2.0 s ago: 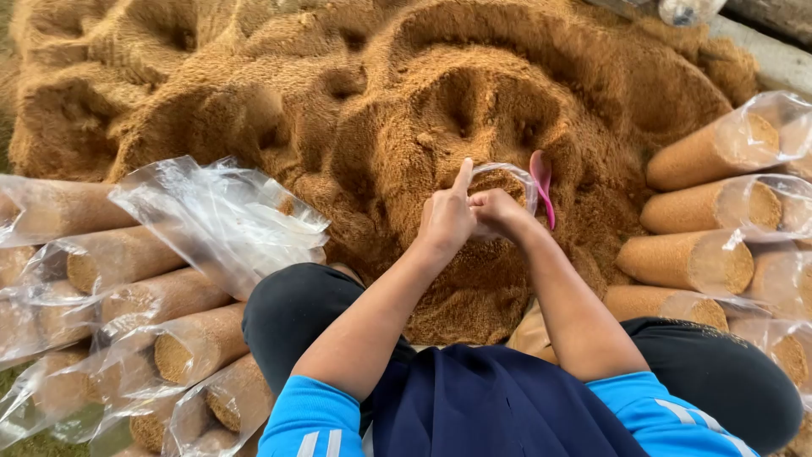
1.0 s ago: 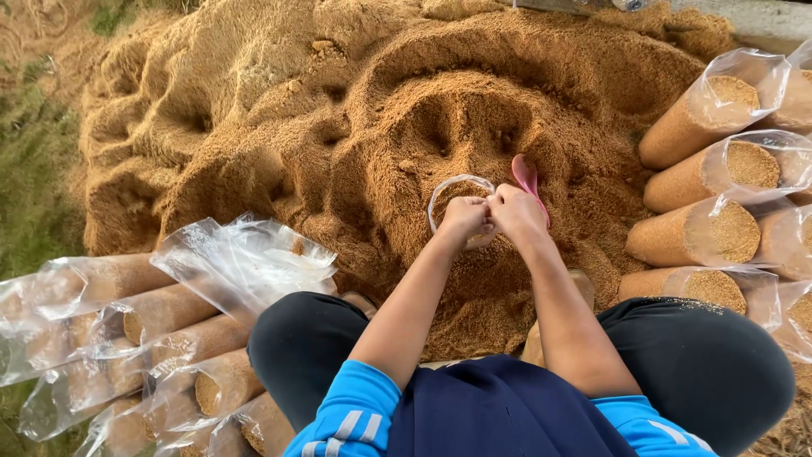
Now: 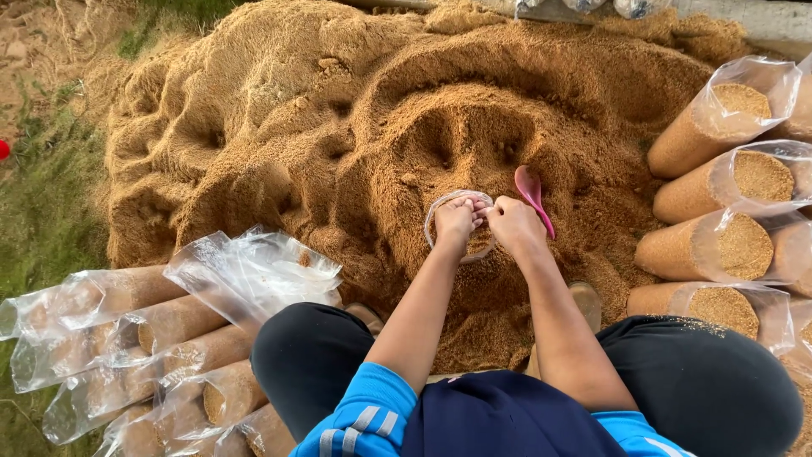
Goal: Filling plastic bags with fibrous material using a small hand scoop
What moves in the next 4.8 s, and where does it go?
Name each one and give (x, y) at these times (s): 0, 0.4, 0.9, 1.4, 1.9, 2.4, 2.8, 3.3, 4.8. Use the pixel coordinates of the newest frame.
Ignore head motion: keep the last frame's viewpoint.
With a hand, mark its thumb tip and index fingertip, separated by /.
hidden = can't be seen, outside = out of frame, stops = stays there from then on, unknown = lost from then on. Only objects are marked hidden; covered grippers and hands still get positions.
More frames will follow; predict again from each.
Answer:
left hand: (464, 202)/(473, 201) (451, 201)/(463, 199) (445, 201)/(456, 196) (462, 206)/(474, 204) (476, 216)/(487, 220) (479, 233)/(489, 238) (476, 241)/(482, 247) (478, 237)/(484, 242) (426, 216)/(429, 222)
right hand: (489, 214)/(492, 227) (487, 211)/(492, 219) (486, 209)/(492, 217) (488, 207)/(492, 216) (484, 205)/(490, 213) (485, 202)/(492, 211) (486, 203)/(493, 213) (484, 204)/(490, 214) (452, 208)/(444, 209)

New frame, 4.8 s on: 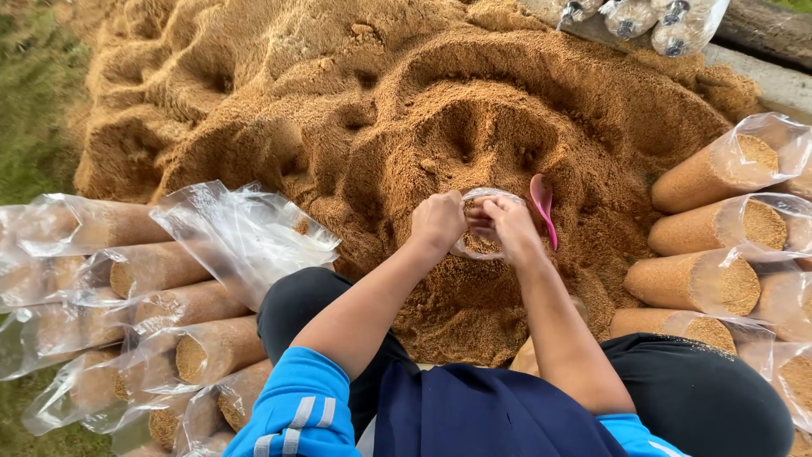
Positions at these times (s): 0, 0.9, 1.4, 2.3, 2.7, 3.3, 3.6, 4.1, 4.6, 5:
left hand: (459, 205)/(459, 212) (460, 224)/(459, 214) (461, 215)/(457, 184) (452, 208)/(453, 178) (448, 218)/(451, 187) (462, 224)/(461, 203) (463, 219)/(469, 200) (457, 217)/(464, 191) (453, 210)/(460, 185) (453, 209)/(457, 187)
right hand: (488, 202)/(478, 202) (492, 200)/(489, 198) (477, 208)/(471, 208) (478, 230)/(468, 231) (488, 231)/(482, 235) (481, 213)/(474, 222) (484, 203)/(482, 199) (480, 212)/(474, 213) (473, 222)/(481, 216) (478, 234)/(475, 240)

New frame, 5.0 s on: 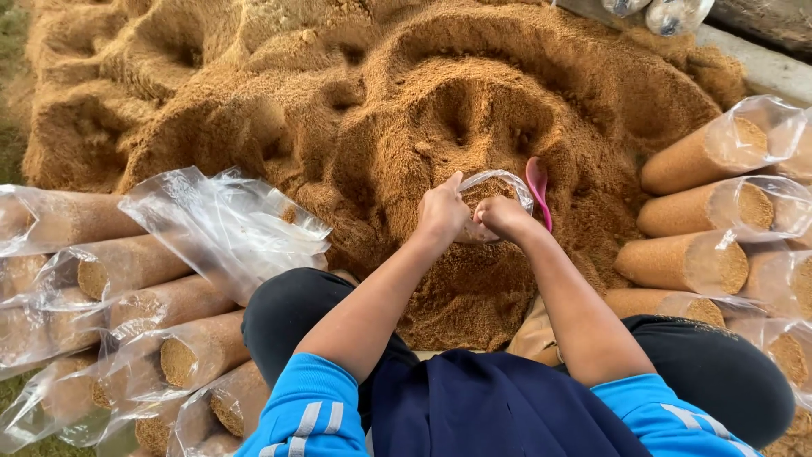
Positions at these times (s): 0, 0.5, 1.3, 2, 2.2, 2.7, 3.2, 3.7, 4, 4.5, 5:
pink plastic scoop: (538, 185) (538, 185) (538, 185) (538, 185) (538, 185) (538, 185) (538, 185) (538, 185) (547, 176) (530, 184) (538, 162)
clear plastic bag of sawdust with rolled rim: (495, 204) (505, 206) (488, 203) (488, 202) (488, 201) (486, 200) (484, 198) (505, 205) (526, 199) (508, 188) (503, 194)
left hand: (459, 197)/(461, 174) (504, 191)/(512, 183) (488, 181)/(496, 181) (482, 182)/(488, 181) (485, 180)/(491, 180) (502, 200)/(511, 206) (498, 223)/(498, 224) (495, 204)/(493, 205) (513, 204)/(499, 185) (489, 189)/(480, 176) (474, 193)/(476, 177)
right hand: (478, 221)/(475, 228) (526, 204)/(524, 210) (526, 197)/(519, 205) (528, 196)/(523, 207) (530, 194)/(523, 205) (527, 193)/(521, 202) (523, 191)/(521, 201) (534, 179)/(537, 193) (543, 188)/(545, 191) (542, 204)/(546, 202) (547, 186)/(545, 183)

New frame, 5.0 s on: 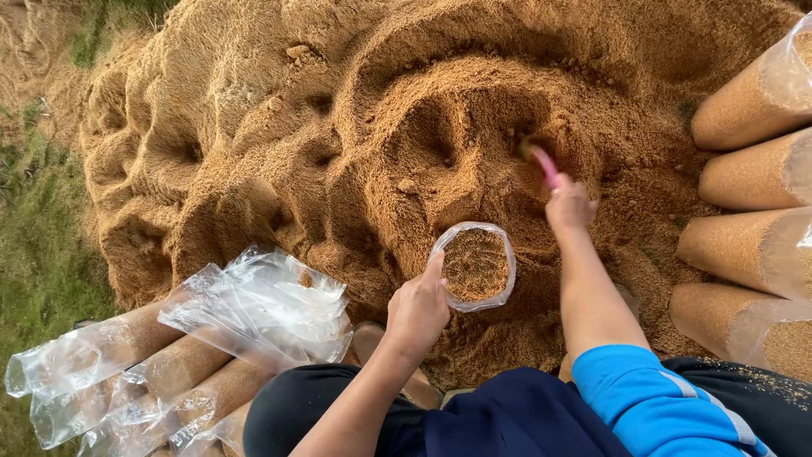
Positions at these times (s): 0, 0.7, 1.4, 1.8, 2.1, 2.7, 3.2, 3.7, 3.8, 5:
pink plastic scoop: (543, 160) (532, 202) (476, 273) (459, 289) (551, 207) (524, 223) (519, 217) (459, 275) (470, 280) (524, 211)
clear plastic bag of sawdust with rolled rim: (473, 267) (481, 268) (478, 269) (467, 268) (460, 281) (468, 283) (470, 277) stops
left hand: (436, 279)/(439, 251) (440, 280)/(444, 242) (440, 261)/(445, 224) (434, 273)/(435, 235) (420, 300)/(424, 263) (433, 308)/(431, 259) (439, 294)/(435, 250) (444, 278)/(443, 238) (446, 275)/(443, 237) (443, 289)/(443, 255)
right hand: (557, 190)/(555, 186) (560, 201)/(565, 191) (536, 250)/(533, 225) (529, 252)/(522, 239) (577, 211)/(574, 200) (538, 235)/(547, 226) (557, 209)/(558, 195) (527, 258)/(519, 243) (530, 251)/(529, 239) (541, 216)/(544, 204)

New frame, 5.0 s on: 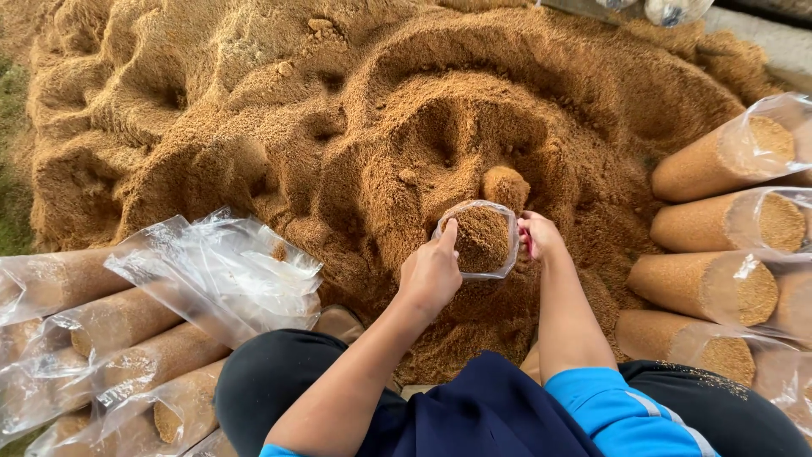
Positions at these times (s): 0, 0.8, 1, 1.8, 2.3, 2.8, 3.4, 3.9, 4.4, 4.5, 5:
pink plastic scoop: (514, 206) (506, 218) (521, 202) (525, 184) (508, 257) (493, 250) (493, 262) (494, 248) (493, 263) (494, 264) (508, 266)
clear plastic bag of sawdust with rolled rim: (478, 240) (484, 245) (484, 242) (488, 251) (487, 260) (485, 258) (490, 259) (490, 253) (485, 263) (483, 261) (486, 255)
left hand: (449, 249)/(451, 221) (452, 253)/(457, 226) (456, 254)/(461, 231) (449, 254)/(445, 229) (452, 241)/(456, 239) (454, 247)/(460, 236) (453, 245)/(452, 227) (454, 241)/(456, 247) (459, 259)/(458, 258) (458, 256)/(459, 255) (452, 250)/(454, 250)
right hand: (519, 218)/(522, 210) (534, 246)/(531, 229) (543, 235)/(545, 218) (517, 224)/(524, 224) (548, 281)/(538, 262) (529, 270)/(519, 252) (527, 276)/(519, 260) (526, 268)/(515, 250) (524, 275)/(518, 263) (527, 276)/(519, 265) (542, 266)/(529, 256)

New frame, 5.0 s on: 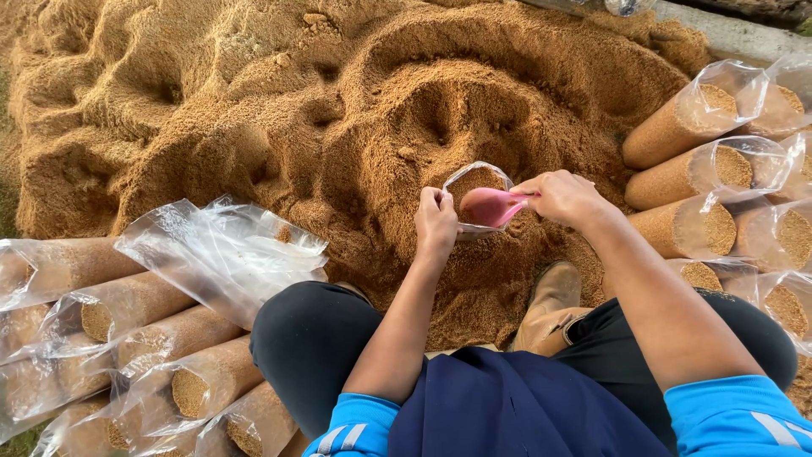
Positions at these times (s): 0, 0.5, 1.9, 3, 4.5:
pink plastic scoop: (497, 206) (501, 202) (480, 204) (491, 206) (487, 204)
left hand: (447, 197)/(449, 198) (457, 193)/(445, 181) (448, 186)/(450, 190) (472, 235)/(472, 239) (450, 239)/(459, 203)
right hand: (528, 200)/(515, 196) (533, 217)/(523, 201) (512, 206)/(500, 194) (509, 191)/(503, 193) (509, 196)/(507, 204)

